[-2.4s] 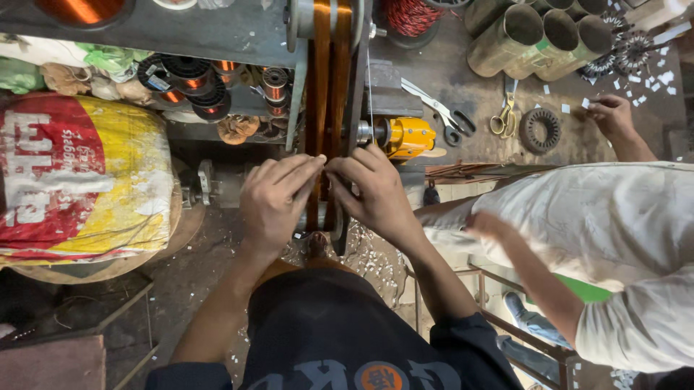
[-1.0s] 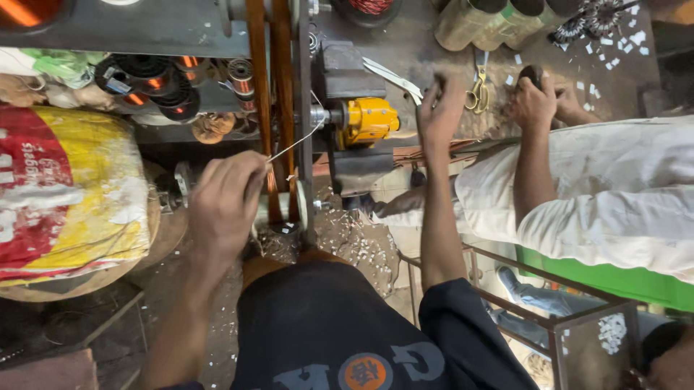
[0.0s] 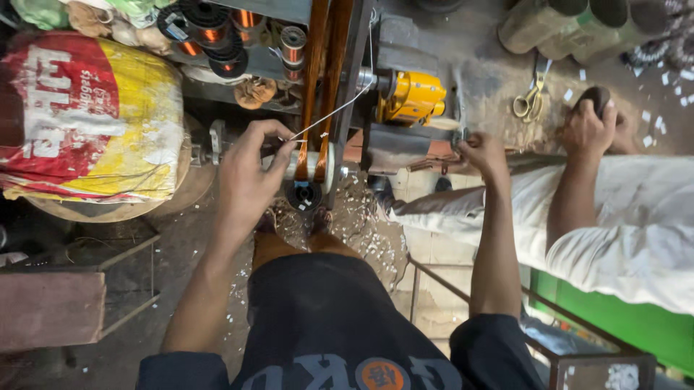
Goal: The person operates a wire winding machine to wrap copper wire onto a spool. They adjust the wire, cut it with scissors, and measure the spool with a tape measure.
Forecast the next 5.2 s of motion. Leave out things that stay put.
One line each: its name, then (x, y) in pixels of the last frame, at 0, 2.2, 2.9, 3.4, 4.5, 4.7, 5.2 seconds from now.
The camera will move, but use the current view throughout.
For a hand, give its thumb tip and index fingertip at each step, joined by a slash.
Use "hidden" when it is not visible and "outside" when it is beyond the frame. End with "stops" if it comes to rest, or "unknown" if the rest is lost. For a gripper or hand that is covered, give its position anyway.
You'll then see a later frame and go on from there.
black-handled scissors: (460, 121) (453, 164) (486, 121) (477, 122) (331, 280) (340, 278) (491, 130)
left hand: (291, 146)/(281, 134) outside (442, 67)/(451, 57) (306, 228)/(295, 241) (286, 264)/(299, 257) (290, 256)/(298, 253) (296, 251)/(295, 247)
right hand: (459, 143)/(463, 141) (427, 168)/(441, 166) (465, 153)/(482, 140) (467, 147)/(477, 138) (356, 305)/(354, 293) (357, 301)/(361, 287) (452, 158)/(494, 142)

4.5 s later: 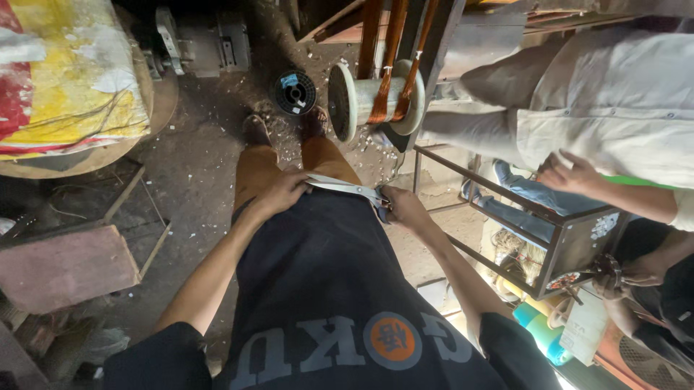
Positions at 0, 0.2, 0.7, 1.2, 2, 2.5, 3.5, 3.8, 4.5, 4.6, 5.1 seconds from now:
black-handled scissors: (360, 192) (370, 188) outside outside outside stops
left hand: (310, 184)/(320, 173) (312, 175)/(318, 169) (322, 171)/(318, 166) (407, 179)/(405, 169) (425, 141)/(421, 133) (372, 113)/(367, 104) (377, 107)/(371, 102) (383, 97)/(379, 90) (387, 186)/(380, 156) (365, 235)/(368, 223) (333, 104)/(294, 57)
right hand: (386, 208)/(382, 198) (385, 204)/(388, 191) (493, 26)/outside outside (442, 129)/(438, 126) (435, 109)/(433, 103) (422, 104)/(419, 88) (410, 98)/(406, 87) (416, 106)/(414, 89) (431, 105)/(424, 88) (428, 101)/(430, 86)

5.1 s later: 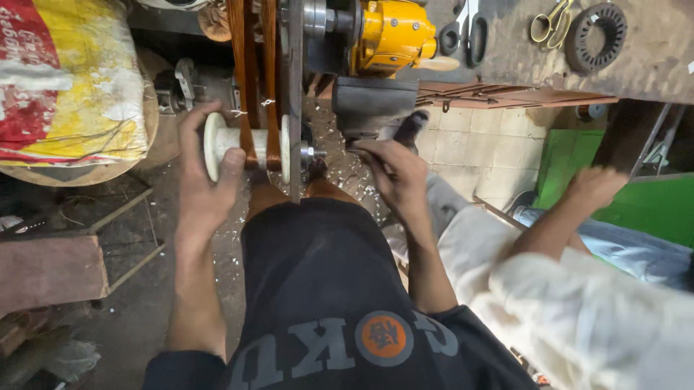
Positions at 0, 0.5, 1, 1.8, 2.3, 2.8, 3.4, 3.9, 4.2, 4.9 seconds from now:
copper wire coil bundle: (255, 70) (250, 63) (185, 30) (219, 3) (221, 19) (221, 19) (221, 19) (221, 19) (221, 19) (198, 34)
white plastic spool: (247, 148) (251, 151) (223, 145) (240, 158) (233, 152) (233, 152) (233, 152) (233, 152) (233, 152) (247, 164)
metal winding machine arm: (295, 60) (305, 51) (300, 37) (303, 25) (299, 24) (299, 24) (299, 24) (299, 24) (299, 24) (292, 31)
left hand: (243, 147)/(217, 105) (243, 162)/(234, 107) (171, 186)/(214, 74) (229, 192)/(226, 110) (293, 199)/(295, 187) (297, 181)/(294, 179) (291, 272)/(289, 261) outside (203, 125)/(196, 86) (196, 131)/(237, 118)
right hand: (362, 157)/(361, 144) (487, 168)/(485, 161) (339, 187)/(356, 135) (400, 204)/(397, 192) (331, 201)/(328, 175) (331, 192)/(329, 177) (311, 182)/(320, 149) (313, 175)/(320, 146) (308, 181)/(323, 150) (326, 244)/(336, 193)

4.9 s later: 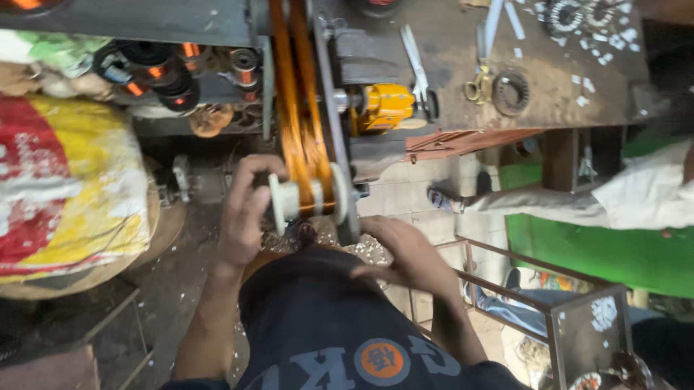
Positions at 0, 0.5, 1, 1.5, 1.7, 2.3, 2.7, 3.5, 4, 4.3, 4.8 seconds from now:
open-ended steel wrench: hidden hidden hidden (472, 78) (387, 159) (365, 153) (356, 146) (369, 220) (360, 213) (345, 220) (349, 218)
white plastic spool: (308, 198) (294, 199) (299, 196) (299, 197) (297, 197) (295, 187) (294, 187) (296, 189) (296, 185) (298, 198) (290, 205)
white plastic spool: (284, 15) outside outside hidden hidden hidden hidden hidden hidden hidden hidden
left hand: (257, 186)/(279, 176) (263, 163)/(265, 190) (273, 160)/(276, 184) (274, 167)/(277, 190) (270, 166)/(275, 189) (269, 154)/(276, 179) (266, 150)/(270, 177) (266, 149)/(271, 179) (271, 152)/(272, 179) (268, 160)/(271, 191) (259, 167)/(264, 198)
right hand: (356, 274)/(359, 226) outside unknown

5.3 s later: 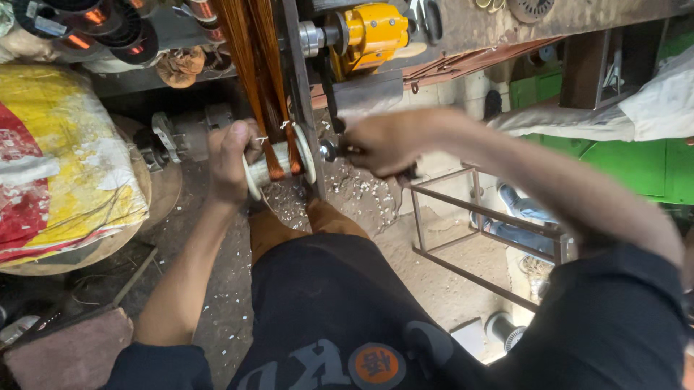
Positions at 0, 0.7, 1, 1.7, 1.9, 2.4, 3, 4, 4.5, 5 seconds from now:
open-ended steel wrench: (367, 158) (346, 169) (352, 161) (367, 147) (363, 163) (348, 157) (307, 142) (252, 157) (249, 154) (149, 178)
copper wire coil bundle: (259, 76) (259, 76) (259, 76) (259, 76) (237, 25) (291, 75) (274, 8) (184, 62) (185, 108) (44, 306)
white plastic spool: (279, 164) (281, 171) (283, 175) (274, 128) (276, 130) (286, 74) (264, 41) (253, 37) stops
metal winding machine arm: (294, 60) (294, 60) (294, 60) (302, 51) (305, 58) (338, 72) (321, 5) stops
left hand: (238, 128)/(248, 155) (231, 125)/(251, 166) (231, 127)/(248, 169) (205, 77)/(214, 67) (213, 80)/(257, 41) (237, 56)/(280, 31) outside (211, 38)/(231, 22) (183, 85)/(193, 72) (65, 231)/(49, 227)
right hand: (348, 163)/(357, 169) (329, 164)/(327, 169) (338, 164)/(337, 159) (346, 145)/(337, 132) (343, 164)/(335, 153) (347, 140)/(342, 117) (281, 108)/(335, 92) (252, 121)/(270, 100) (245, 135)/(252, 118) (91, 186)/(99, 185)

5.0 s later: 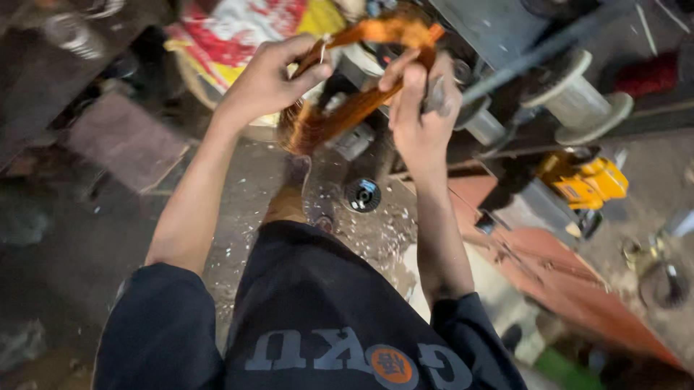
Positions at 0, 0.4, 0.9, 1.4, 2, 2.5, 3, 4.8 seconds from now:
open-ended steel wrench: (434, 97) (427, 73) (329, 110) (137, 212) (92, 158) (56, 134) outside (172, 96)
copper wire coil bundle: (360, 78) (235, 120) (126, 89) outside outside outside outside hidden
left hand: (325, 74)/(318, 65) (181, 131)/(191, 127) (103, 54)/(105, 85) outside outside (10, 347)/(32, 339) outside unknown
right hand: (418, 69)/(407, 73) (416, 41)/(410, 23) (339, 75)/(324, 77) (119, 195)/(93, 208) (54, 103)/(14, 114) outside outside (154, 90)/(156, 98)

